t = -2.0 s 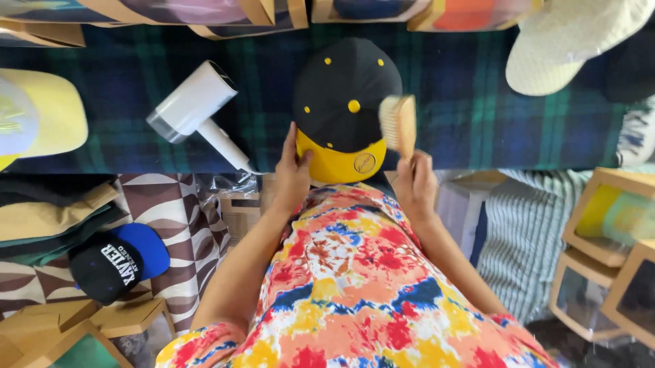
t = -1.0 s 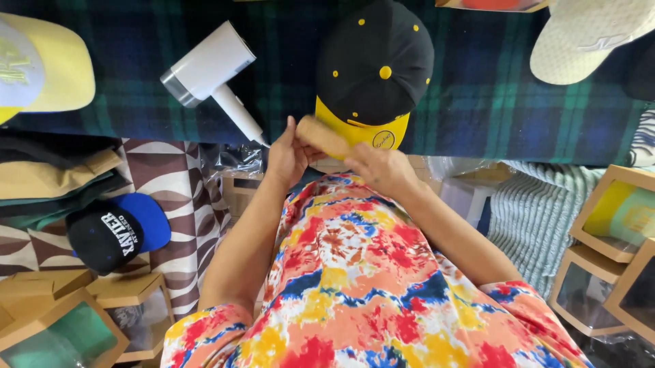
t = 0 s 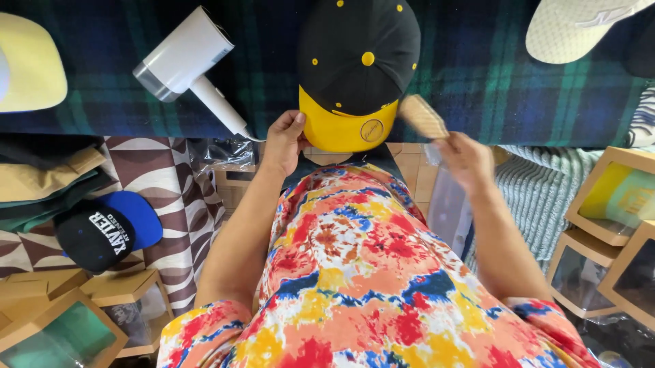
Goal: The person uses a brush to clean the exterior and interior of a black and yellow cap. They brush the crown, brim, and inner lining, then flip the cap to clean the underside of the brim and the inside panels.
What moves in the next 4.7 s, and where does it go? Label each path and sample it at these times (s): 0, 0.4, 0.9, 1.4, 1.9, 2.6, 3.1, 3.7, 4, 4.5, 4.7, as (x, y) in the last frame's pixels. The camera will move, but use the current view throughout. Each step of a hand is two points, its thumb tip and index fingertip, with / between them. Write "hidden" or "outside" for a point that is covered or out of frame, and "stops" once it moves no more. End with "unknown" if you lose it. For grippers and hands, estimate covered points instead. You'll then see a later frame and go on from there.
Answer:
wooden brush: (428, 122) (398, 126) (432, 105) (361, 153) (319, 132) (343, 147) (358, 139) (413, 106) (383, 124) (377, 95) (433, 53)
left hand: (302, 114)/(309, 113) (301, 114)/(309, 113) (301, 114)/(310, 113) (293, 114)/(306, 116) (269, 115)/(297, 116) (304, 117)/(310, 117) (301, 113)/(307, 118) (308, 122)/(314, 121) (311, 121)/(317, 121) (311, 122)/(317, 123) (312, 126)/(316, 128)
right hand: (437, 145)/(443, 142) (415, 133)/(424, 126) (443, 121)/(455, 109) (383, 166)/(386, 152) (343, 151)/(343, 145) (368, 157)/(365, 147) (383, 144)/(383, 139) (440, 106)/(446, 104) (406, 118)/(416, 116) (409, 105)/(416, 103) (444, 79)/(437, 97)

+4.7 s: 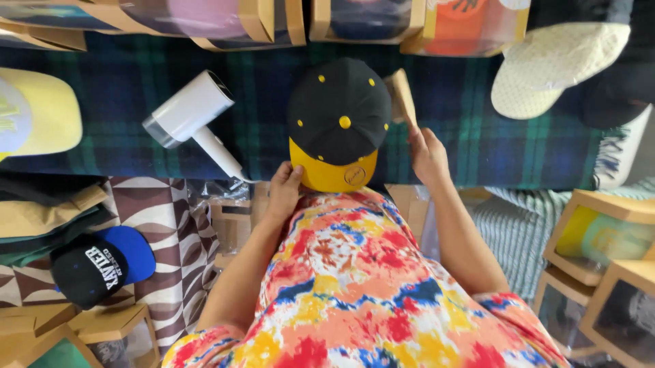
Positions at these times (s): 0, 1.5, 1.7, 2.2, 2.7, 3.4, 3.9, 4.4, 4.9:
black and yellow cap: (339, 125) (342, 112) (343, 120) (343, 120) (343, 119) stops
wooden brush: (405, 104) (353, 119) (379, 78) (383, 70) (386, 63) (343, 46) (347, 90) (339, 43) (319, 56)
left hand: (298, 166)/(303, 167) (340, 116)/(323, 130) (366, 84)/(337, 82) (342, 39)/(341, 41) (367, 64)/(361, 54) (324, 52)/(311, 62) (321, 99)/(320, 89) (307, 43)/(312, 55) (297, 84)/(288, 65)
right hand: (415, 127)/(411, 141) (341, 163)/(344, 155) (343, 161)/(344, 156) (339, 158)/(340, 160) (340, 154)/(342, 159) stops

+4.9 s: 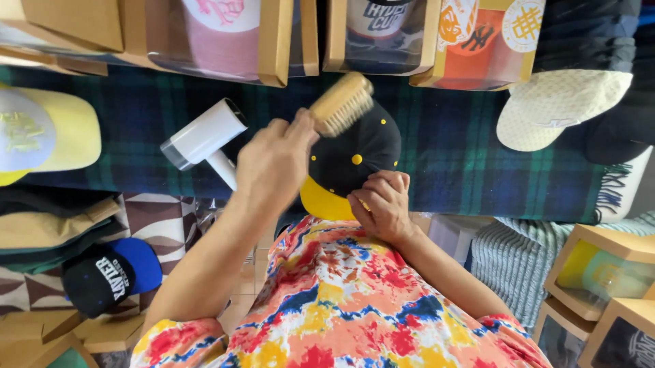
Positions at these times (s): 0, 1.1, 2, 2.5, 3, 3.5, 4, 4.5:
wooden brush: (336, 108) (273, 160) (339, 173) (275, 180) (308, 142) (394, 144) (404, 159) (378, 192)
left hand: (314, 133)/(306, 115) (266, 179)/(260, 182) (326, 198)/(321, 178) (297, 204)/(289, 195) (313, 194)/(295, 169) (319, 193)/(304, 171) stops
right hand: (349, 197)/(354, 196) (386, 135)/(391, 113) (384, 135)/(385, 112) (327, 213)/(331, 188) (344, 149)/(341, 139) (407, 183)/(417, 161) (405, 177)/(396, 181) (385, 213)/(394, 208)

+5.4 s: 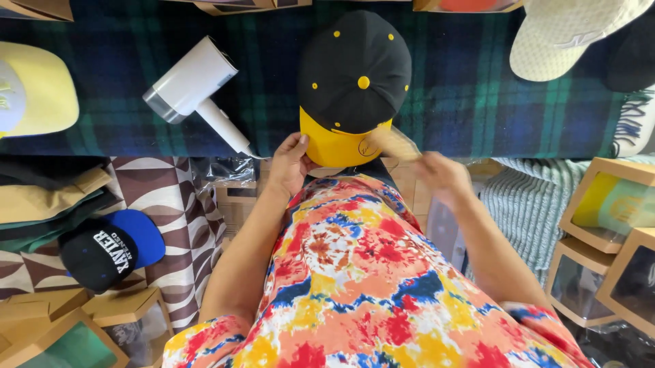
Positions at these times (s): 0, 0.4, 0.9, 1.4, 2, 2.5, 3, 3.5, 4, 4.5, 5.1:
black and yellow cap: (353, 89) (352, 88) (346, 93) (351, 94) (294, 90) (274, 72) (400, 114) (379, 100) (383, 103) (382, 110) (387, 113)
wooden brush: (398, 146) (370, 150) (465, 105) (451, 67) stops
clear plastic cap insert: hidden hidden hidden hidden hidden hidden hidden (382, 102) (376, 109) (381, 122) (413, 88)
left hand: (303, 135)/(309, 133) (303, 135)/(309, 134) (300, 136)/(306, 136) (302, 106)/(297, 91) (237, 98)/(243, 81) (222, 98)/(221, 82) (329, 112)/(330, 95) (336, 119)/(332, 118) (342, 132)/(336, 129) (339, 131)/(336, 127) (341, 134)/(342, 132)
right hand: (409, 166)/(415, 159) (386, 161)/(393, 155) (465, 128)/(476, 134) (423, 76)/(426, 65) (349, 48)/(330, 50) (325, 32)/(319, 28) (475, 83)/(468, 59) (416, 70)/(446, 55) (361, 114)/(362, 94) (380, 83)/(400, 54) (458, 70)/(464, 74)

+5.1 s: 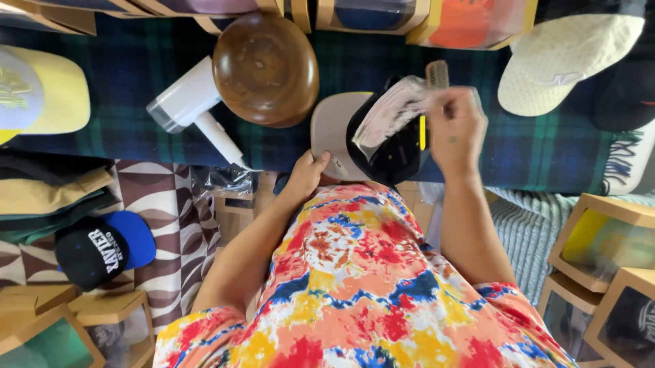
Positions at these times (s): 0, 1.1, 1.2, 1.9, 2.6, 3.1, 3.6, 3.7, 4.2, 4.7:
black and yellow cap: (370, 135) (377, 123) (381, 128) (377, 130) (383, 140) (386, 136) (377, 139) (378, 145) (393, 133) (388, 133)
wooden brush: (439, 84) (464, 85) (478, 82) (361, 159) (385, 91) (356, 164) (381, 115) (419, 86) (370, 165) (361, 160)
left hand: (327, 153)/(329, 151) (334, 138)/(330, 130) (339, 141)/(337, 136) (337, 158)/(333, 143) (346, 162)/(342, 150) (346, 166)/(340, 152) (343, 167)/(340, 158) (346, 170)/(343, 161) (353, 169)/(349, 152) (348, 165)/(344, 154)
right hand: (430, 98)/(435, 102) (461, 126)/(471, 118) (479, 111)/(493, 92) (378, 172)/(383, 175) (400, 115)/(397, 129) (375, 174)/(386, 177) (394, 143)/(401, 144) (422, 113)/(424, 130) (387, 178)/(391, 180) (378, 170)/(390, 176)

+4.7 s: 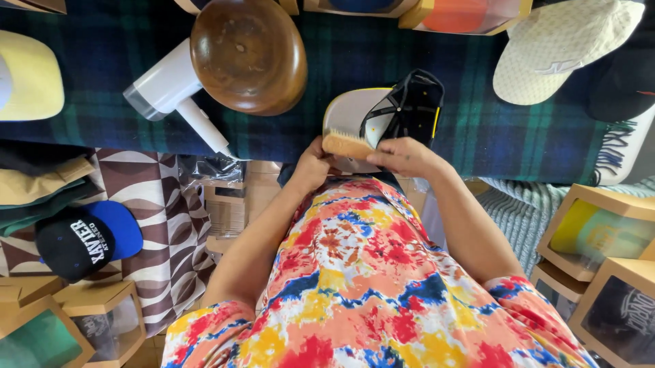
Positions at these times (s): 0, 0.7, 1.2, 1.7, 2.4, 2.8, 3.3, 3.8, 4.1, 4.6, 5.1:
wooden brush: (354, 148) (350, 150) (351, 113) (399, 53) (416, 74) (403, 69) (358, 146) (418, 51) (394, 85) (380, 67) (347, 118)
right hand: (371, 159)/(383, 165) (365, 159)/(377, 161) (366, 130)/(378, 145) (403, 78)/(395, 97) (424, 95)/(415, 114) (409, 92)/(408, 111) (379, 142)/(389, 149) (423, 78)/(416, 94) (402, 102)/(407, 123) (387, 100)/(395, 125) (365, 126)/(375, 131)

